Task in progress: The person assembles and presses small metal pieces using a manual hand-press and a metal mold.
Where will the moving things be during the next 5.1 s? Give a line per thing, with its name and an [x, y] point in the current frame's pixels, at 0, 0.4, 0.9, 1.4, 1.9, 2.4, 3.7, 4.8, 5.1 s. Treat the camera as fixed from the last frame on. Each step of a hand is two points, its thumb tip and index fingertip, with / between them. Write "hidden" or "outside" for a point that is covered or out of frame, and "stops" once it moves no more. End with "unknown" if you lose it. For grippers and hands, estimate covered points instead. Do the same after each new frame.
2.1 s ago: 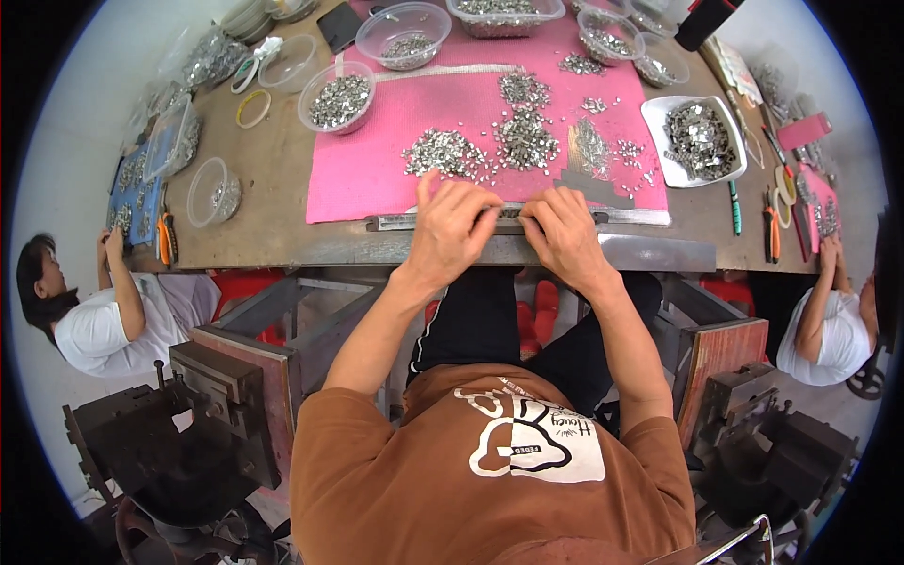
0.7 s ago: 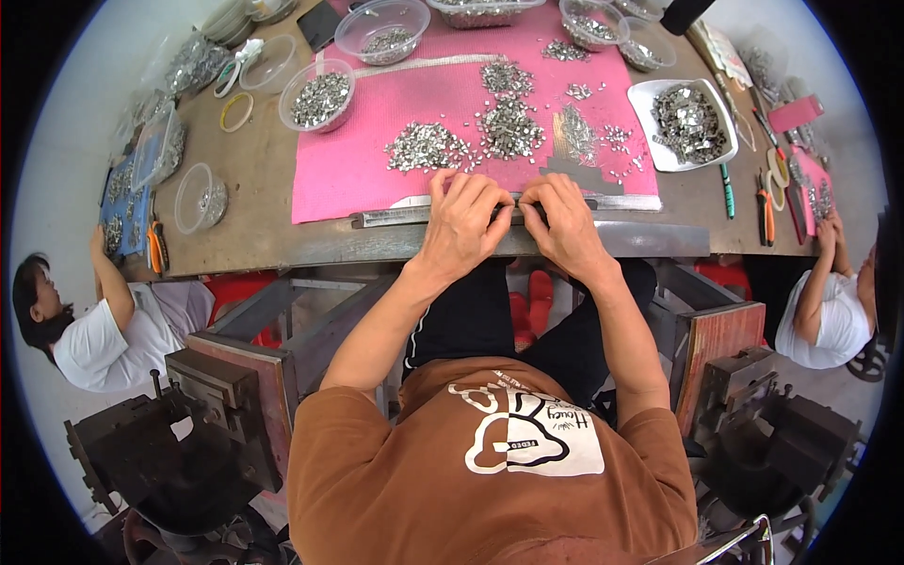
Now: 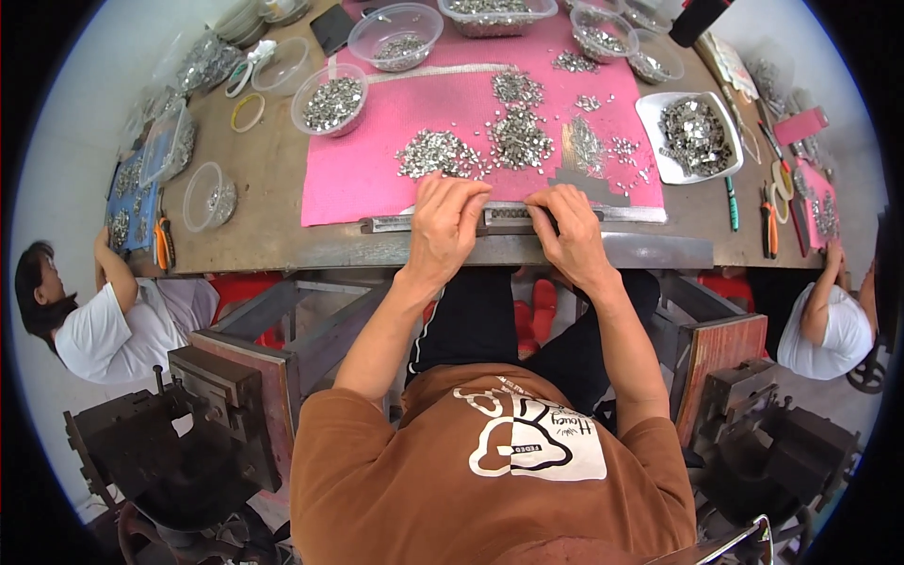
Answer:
left hand: [486, 198]/[485, 188] [475, 177]/[473, 170] [475, 180]/[473, 175] [496, 206]/[494, 202] [508, 216]/[506, 208] [469, 181]/[465, 177] [532, 216]/[531, 209] [478, 243]/[462, 226] [480, 244]/[465, 228]
right hand: [534, 209]/[533, 202] [508, 177]/[495, 166] [512, 175]/[510, 170] [519, 179]/[523, 176] [544, 215]/[548, 209] [527, 195]/[526, 188] [550, 216]/[557, 211] [568, 240]/[587, 223] [571, 243]/[588, 226]

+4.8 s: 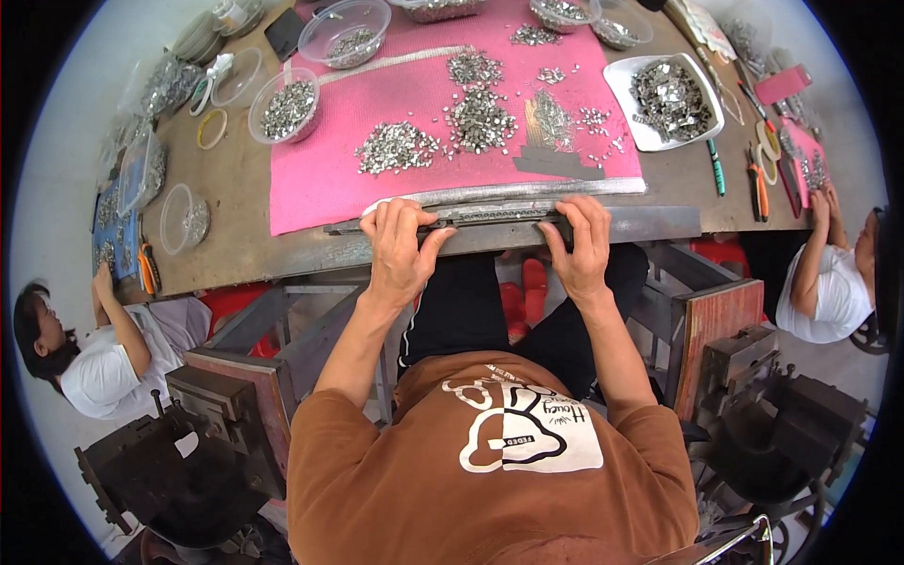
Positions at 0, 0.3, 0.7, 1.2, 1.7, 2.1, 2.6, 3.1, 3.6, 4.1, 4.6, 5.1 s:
left hand: [450, 232]/[431, 218] [452, 233]/[434, 219] [450, 221]/[431, 204] [460, 202]/[461, 170] [467, 196]/[465, 162] [450, 171]/[448, 164] [452, 161]/[449, 157] [455, 160]/[459, 150] [461, 187]/[459, 179] [464, 205]/[463, 189] [476, 204]/[471, 191] [464, 174]/[463, 166]
right hand: [544, 221]/[561, 202] [548, 223]/[563, 205] [547, 216]/[560, 191] [494, 158]/[489, 138] [495, 168]/[496, 159] [515, 164]/[514, 156] [495, 164]/[500, 160] [490, 161]/[492, 156] [493, 168]/[498, 161] [486, 202]/[486, 194] [474, 161]/[478, 156] [490, 167]/[492, 162]

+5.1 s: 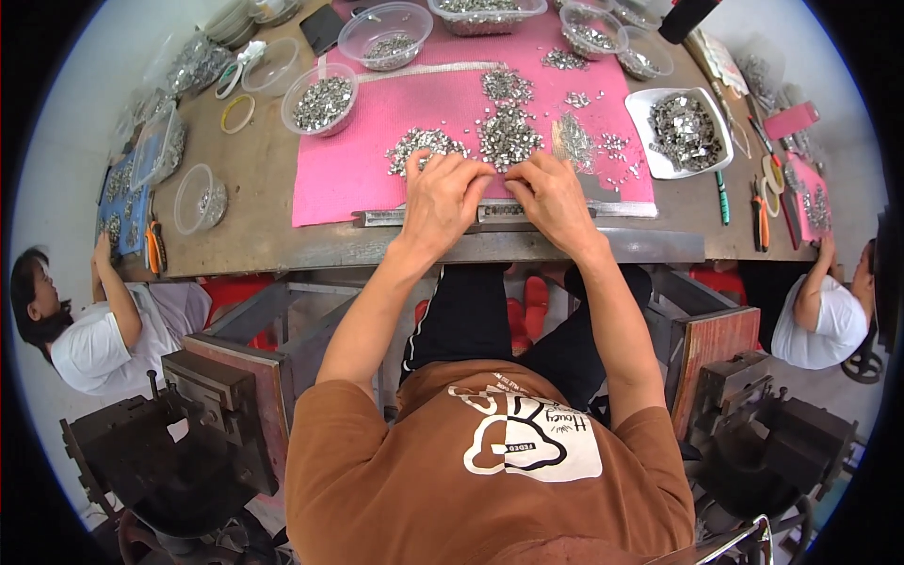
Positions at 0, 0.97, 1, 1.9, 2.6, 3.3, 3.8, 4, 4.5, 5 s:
left hand: [488, 186]/[487, 177] [505, 205]/[501, 197] [506, 208]/[503, 200] [497, 177]/[492, 172] [496, 174]/[490, 169] [501, 185]/[496, 180] [509, 211]/[508, 205] [514, 209]/[510, 200] [501, 196]/[500, 166] [488, 181]/[487, 175]
right hand: [512, 181]/[514, 177] [526, 182]/[529, 179] [527, 186]/[530, 184] [523, 207]/[523, 202] [542, 181]/[543, 178] [527, 166]/[531, 162] [524, 163]/[528, 159] [524, 163]/[527, 159] [535, 177]/[540, 174] [541, 205]/[544, 202]

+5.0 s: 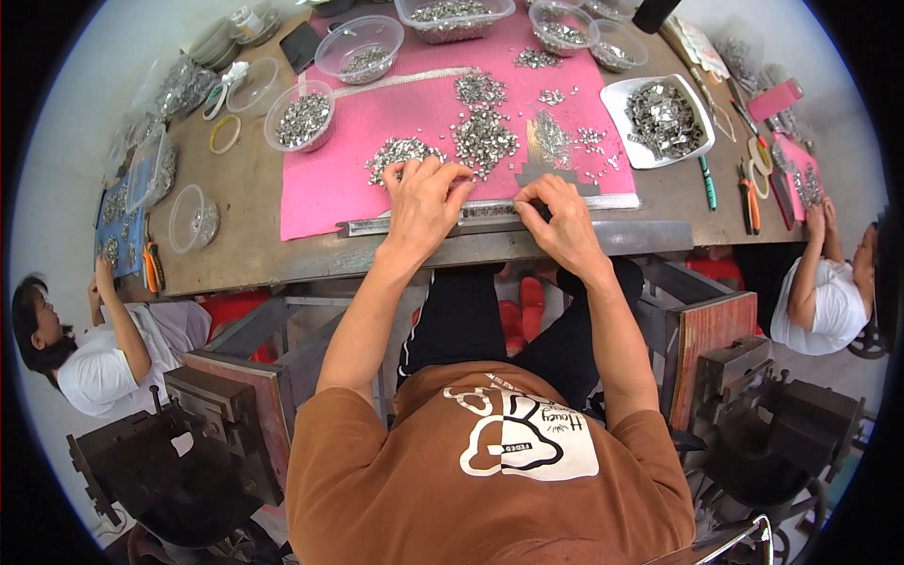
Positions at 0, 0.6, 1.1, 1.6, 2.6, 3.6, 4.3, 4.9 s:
left hand: [468, 184]/[467, 179] [470, 189]/[468, 183] [467, 190]/[465, 185] [505, 205]/[503, 202] [470, 183]/[465, 177] [511, 213]/[509, 206] [517, 213]/[514, 204] [521, 212]/[520, 202]
right hand: [521, 204]/[525, 201] [514, 168]/[517, 163] [526, 174]/[527, 171] [533, 209]/[535, 204] [493, 176]/[493, 173] [531, 202]/[532, 197] [502, 173]/[507, 171] [541, 212]/[545, 205]

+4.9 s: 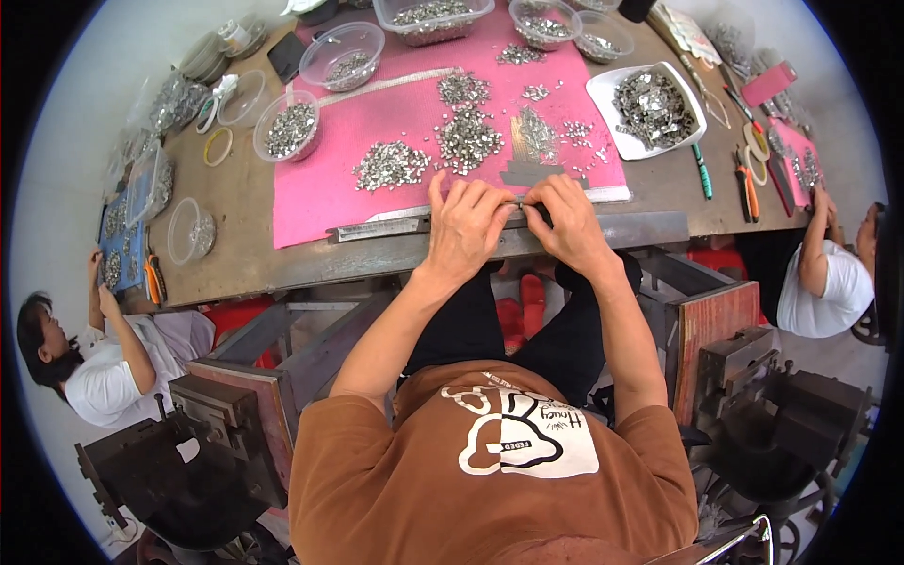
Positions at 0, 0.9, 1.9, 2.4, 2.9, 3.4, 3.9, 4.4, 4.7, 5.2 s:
long metal mold bar: [468, 220] [462, 214] [495, 217] [483, 220] stops
left hand: [509, 209]/[507, 199] [456, 209]/[444, 192] [508, 225]/[510, 196] [498, 234]/[502, 207] [467, 131]/[471, 118] [460, 85]/[456, 82] [490, 182]/[491, 179] [491, 195]/[487, 187] [491, 186]/[489, 182] [465, 186]/[470, 181]
right hand: [529, 208]/[532, 201] [523, 203]/[527, 196] [559, 218]/[559, 203] [564, 137]/[561, 131] [526, 93]/[531, 92] [529, 94]/[536, 92] [561, 193]/[566, 186] [555, 198]/[558, 193] [528, 216]/[530, 212] [526, 221]/[529, 215]

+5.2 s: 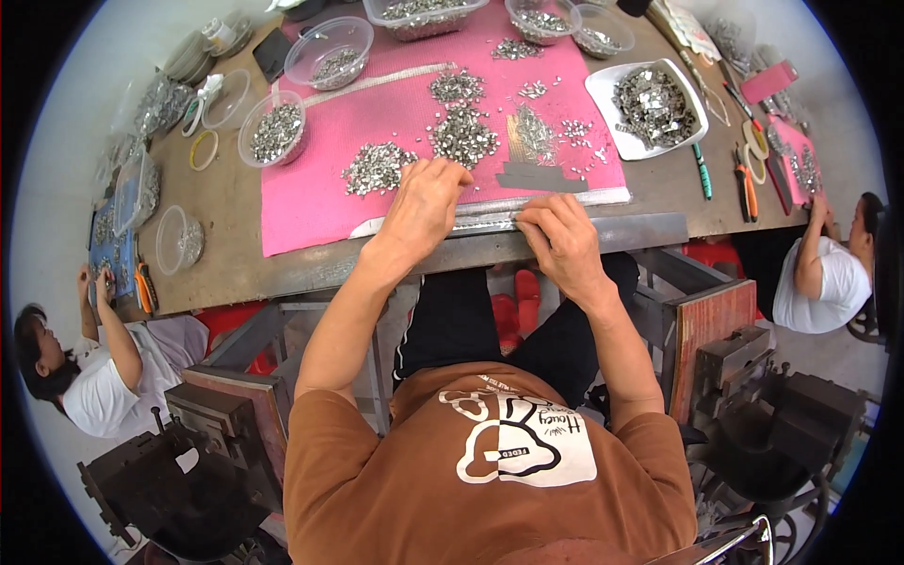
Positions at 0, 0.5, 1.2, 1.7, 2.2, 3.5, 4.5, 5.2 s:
left hand: [458, 189]/[464, 183] [458, 189]/[455, 183] [488, 208]/[488, 204] [501, 215]/[499, 210] [505, 236]/[502, 224] [391, 165]/[388, 161] [490, 221]/[489, 213] [487, 234]/[491, 216]
right hand: [522, 224]/[526, 219] [483, 190]/[486, 182] [520, 219]/[524, 212] [520, 222]/[522, 214] [511, 111]/[508, 107] [523, 197]/[525, 195] [528, 212]/[526, 198] [548, 196]/[546, 185]

